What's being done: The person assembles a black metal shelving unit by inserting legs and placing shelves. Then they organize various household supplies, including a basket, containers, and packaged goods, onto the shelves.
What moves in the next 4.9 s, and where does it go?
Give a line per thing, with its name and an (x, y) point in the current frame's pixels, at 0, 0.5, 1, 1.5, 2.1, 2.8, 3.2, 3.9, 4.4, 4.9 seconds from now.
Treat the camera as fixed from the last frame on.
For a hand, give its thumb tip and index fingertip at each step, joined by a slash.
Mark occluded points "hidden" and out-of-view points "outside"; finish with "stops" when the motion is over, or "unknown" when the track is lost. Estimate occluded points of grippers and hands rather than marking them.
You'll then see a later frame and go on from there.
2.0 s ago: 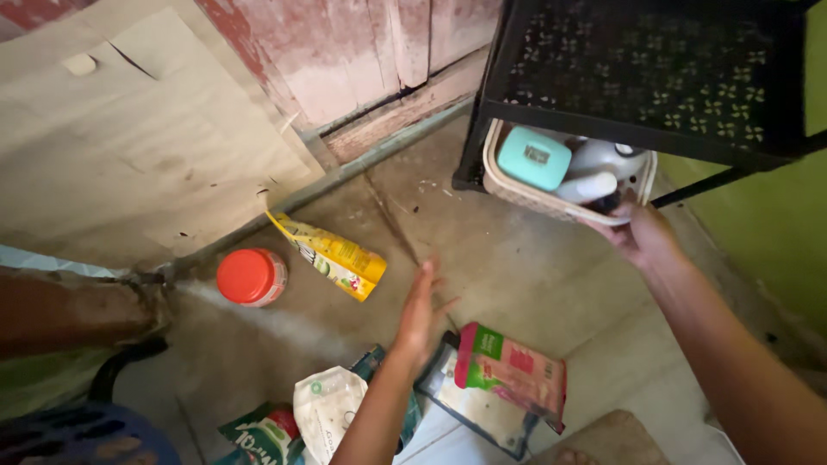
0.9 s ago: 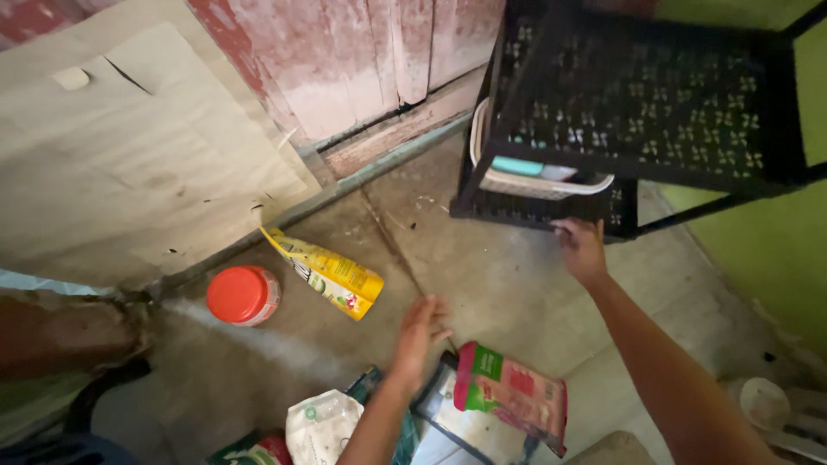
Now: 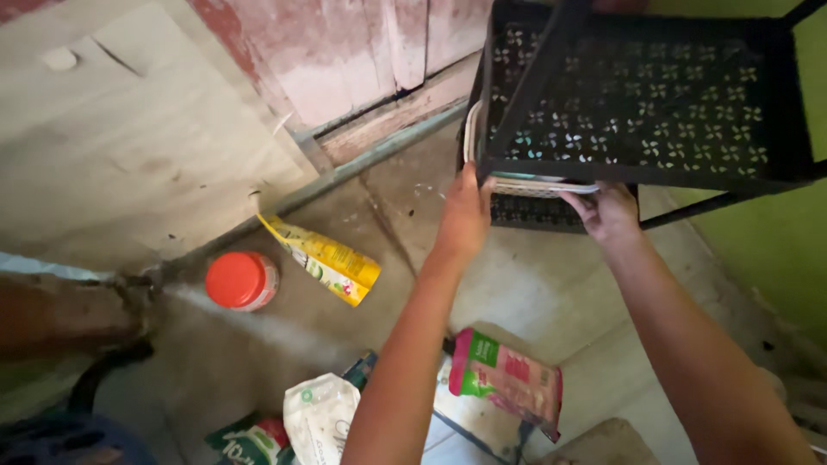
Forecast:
orange-lidded jar: (242, 280) (242, 271) (266, 304) (572, 233) (480, 108) stops
yellow dish soap pouch: (326, 260) (326, 260) (326, 260) (326, 260) (326, 260) (349, 259) (448, 262) (683, 225) (651, 180) (625, 180)
left hand: (491, 184)/(474, 164) (290, 266)/(227, 251) (301, 315)/(236, 281) (575, 295)/(575, 209) (458, 288)/(441, 252) (355, 263)/(358, 276) (469, 312)/(467, 297) (573, 288)/(568, 286) (546, 301)/(541, 298) (503, 323)/(495, 308)
right hand: (599, 173)/(592, 162) (526, 271)/(531, 246) (441, 303)/(434, 293) (554, 251)/(549, 220) (512, 136)/(508, 133) (488, 246)/(490, 232) (454, 278)/(461, 268) (695, 250)/(686, 228) (670, 162)/(674, 152) (615, 230)/(626, 214)

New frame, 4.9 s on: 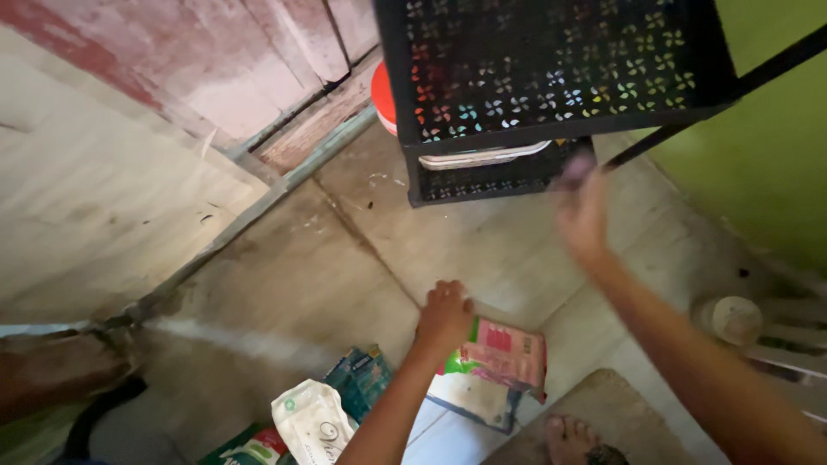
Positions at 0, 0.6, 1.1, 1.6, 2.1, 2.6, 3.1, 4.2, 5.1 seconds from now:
pink and green packet: (498, 355) (484, 237) (468, 178) (489, 168) (486, 161) (486, 161) (486, 161) (598, 162) (605, 158)
clear zip pouch with black trim: (473, 398) (476, 377) (503, 364) (494, 294) (487, 263) (484, 192) (488, 179) (486, 167) (491, 173)
left hand: (471, 301)/(462, 287) (442, 351)/(431, 332) (471, 352)/(471, 339) (450, 289)/(447, 283) (455, 267)/(452, 251) (439, 238)/(446, 231) (459, 223)/(446, 200) (469, 178)/(478, 188) (470, 185)/(478, 196)
right hand: (565, 190)/(572, 172) (503, 254)/(508, 254) (479, 187)/(468, 167) (502, 176)/(500, 160) (516, 270)/(500, 242) (511, 195)/(494, 164) (510, 192)/(503, 160) (641, 151)/(662, 153) (666, 169)/(657, 161)

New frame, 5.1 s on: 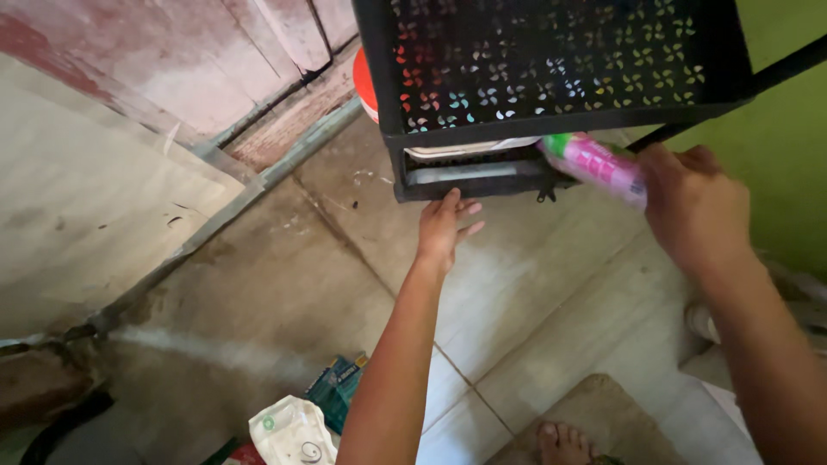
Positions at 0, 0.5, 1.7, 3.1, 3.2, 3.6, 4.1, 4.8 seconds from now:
pink and green packet: (597, 167) (517, 163) (510, 158) (508, 188) stops
clear zip pouch with black trim: (476, 178) (467, 183) (466, 183) (464, 195) stops
white body scrub pouch: (292, 434) (292, 434) (292, 434) (292, 434) (292, 434) (292, 434) (301, 461) (292, 457)
left hand: (454, 191)/(463, 202) (451, 198)/(459, 207) (453, 197)/(463, 203) (465, 257)/(469, 210) (469, 264)/(462, 214) (239, 276)/(320, 228) (275, 400)/(261, 373) (241, 429)/(244, 434)
right hand: (657, 177)/(647, 168) (564, 180)/(537, 145) (529, 133)/(542, 117) (489, 218)/(467, 205) (494, 221)/(479, 201) (436, 322)/(439, 267) (284, 445)/(320, 423) outside

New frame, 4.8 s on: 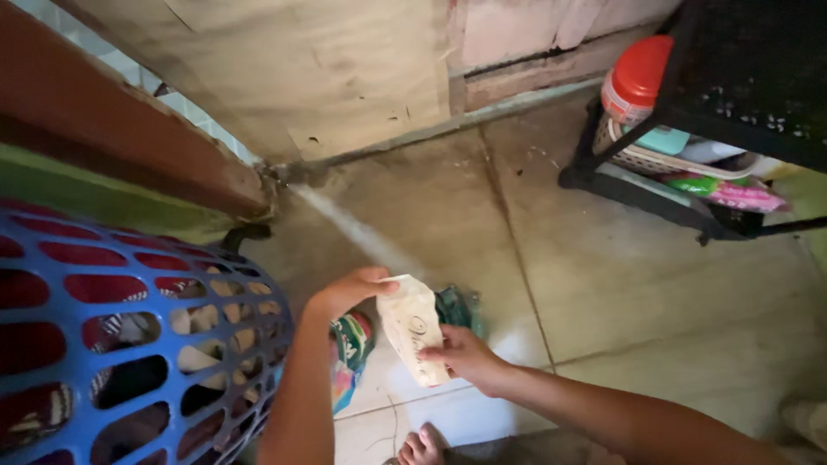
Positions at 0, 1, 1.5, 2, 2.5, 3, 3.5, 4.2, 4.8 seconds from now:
white body scrub pouch: (413, 331) (633, 158) (648, 224) outside (784, 9) (797, 7) outside outside outside
left hand: (395, 287)/(389, 294) (587, 130)/(559, 147) (634, 164)/(593, 168) (643, 124)/(606, 134) (555, 207)/(534, 209) (562, 220)/(539, 225) (548, 234)/(525, 238) (336, 237)/(319, 241) (308, 241)/(296, 241)
right hand: (420, 354)/(414, 341) (716, 180)/(738, 170) (705, 249)/(714, 237) outside outside outside outside unknown

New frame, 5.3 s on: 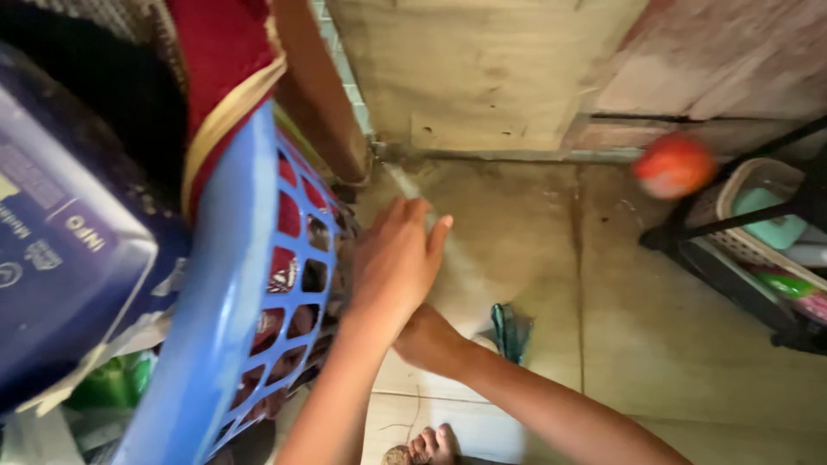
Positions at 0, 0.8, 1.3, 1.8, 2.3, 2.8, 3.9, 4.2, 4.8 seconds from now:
orange-lidded jar: (673, 165) (673, 165) (673, 165) (673, 165) (673, 165) (673, 165) (673, 165) (673, 165) (728, 186)
blue fabric softener pouch: (486, 284) (613, 228) (608, 296) (598, 327) outside outside outside stops
left hand: (449, 220)/(425, 210) (607, 217)/(615, 216) (596, 275)/(591, 278) (596, 283)/(586, 278) (636, 243)/(632, 253) (578, 252)/(577, 257) (584, 262)/(580, 264) (638, 190)/(602, 201) (638, 195)/(612, 181)
right hand: (388, 335)/(374, 324) (670, 248)/(717, 207) (676, 318)/(685, 310) (683, 349)/(685, 333) outside outside outside (770, 333)/(777, 327) (735, 336)/(721, 341)

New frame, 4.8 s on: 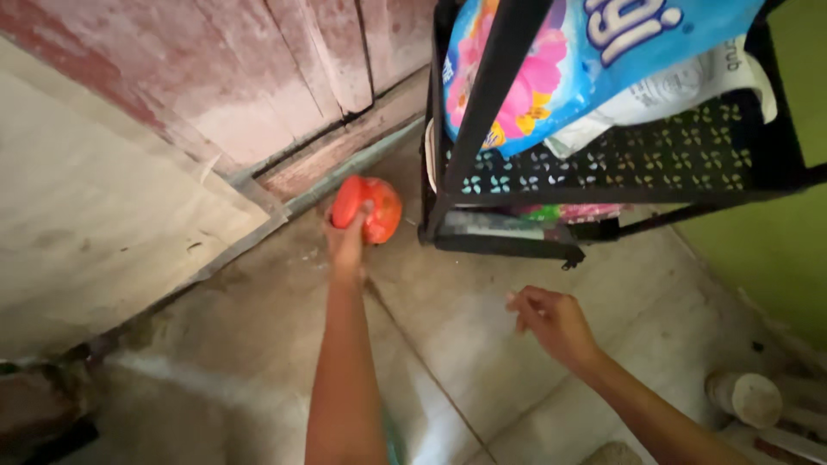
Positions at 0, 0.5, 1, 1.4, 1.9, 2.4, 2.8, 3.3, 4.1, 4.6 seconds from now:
orange-lidded jar: (367, 209) (468, 334) (489, 213) (487, 190) (472, 195) stops
white body scrub pouch: (665, 90) (665, 90) (665, 90) (665, 90) (665, 90) (665, 90) (665, 90) (665, 90) (668, 74) (652, 85)
dark green Wipol pouch: outside outside outside outside outside outside (228, 460) (521, 310) (721, 36) (648, 42)
left hand: (367, 209)/(347, 201) (478, 361)/(446, 294) (505, 305)/(447, 248) (469, 312)/(448, 275) (326, 388)/(312, 360) outside outside (499, 434)/(484, 376) (656, 185)/(651, 93) (625, 203)/(632, 106)
right hand: (514, 302)/(509, 310) (477, 321)/(474, 297) (524, 190)/(508, 184) (508, 168)/(503, 164) (427, 313)/(425, 304) outside/(278, 463) outside (547, 343)/(539, 330) outside (654, 43)/outside

